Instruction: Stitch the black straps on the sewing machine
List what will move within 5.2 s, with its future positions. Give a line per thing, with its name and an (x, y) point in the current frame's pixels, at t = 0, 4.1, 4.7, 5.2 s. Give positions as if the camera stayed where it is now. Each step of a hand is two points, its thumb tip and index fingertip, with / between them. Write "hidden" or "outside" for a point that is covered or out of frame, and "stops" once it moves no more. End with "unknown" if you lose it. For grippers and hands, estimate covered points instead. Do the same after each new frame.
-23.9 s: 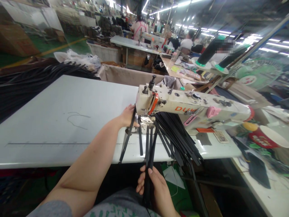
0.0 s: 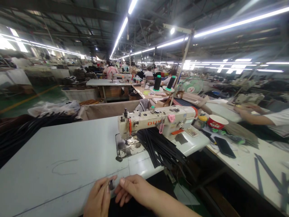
small metal bobbin: (111, 184) (128, 175) (125, 190) (119, 203)
left hand: (107, 189)/(114, 181) (130, 173)/(131, 169) (120, 199)/(129, 188) (115, 206)/(123, 197)
right hand: (119, 176)/(116, 196) (129, 162)/(135, 171) (134, 171)/(133, 168) (160, 115)/(156, 112)

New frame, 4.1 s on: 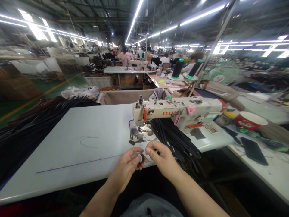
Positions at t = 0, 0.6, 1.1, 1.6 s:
small metal bobbin: (141, 159) (138, 170) (132, 179) (129, 166)
left hand: (143, 158)/(144, 154) (134, 177)/(142, 170) (129, 181)/(136, 175) (128, 164)/(134, 164)
right hand: (143, 147)/(148, 157) (146, 156)/(145, 153) (178, 105)/(174, 102) (176, 102)/(169, 100)

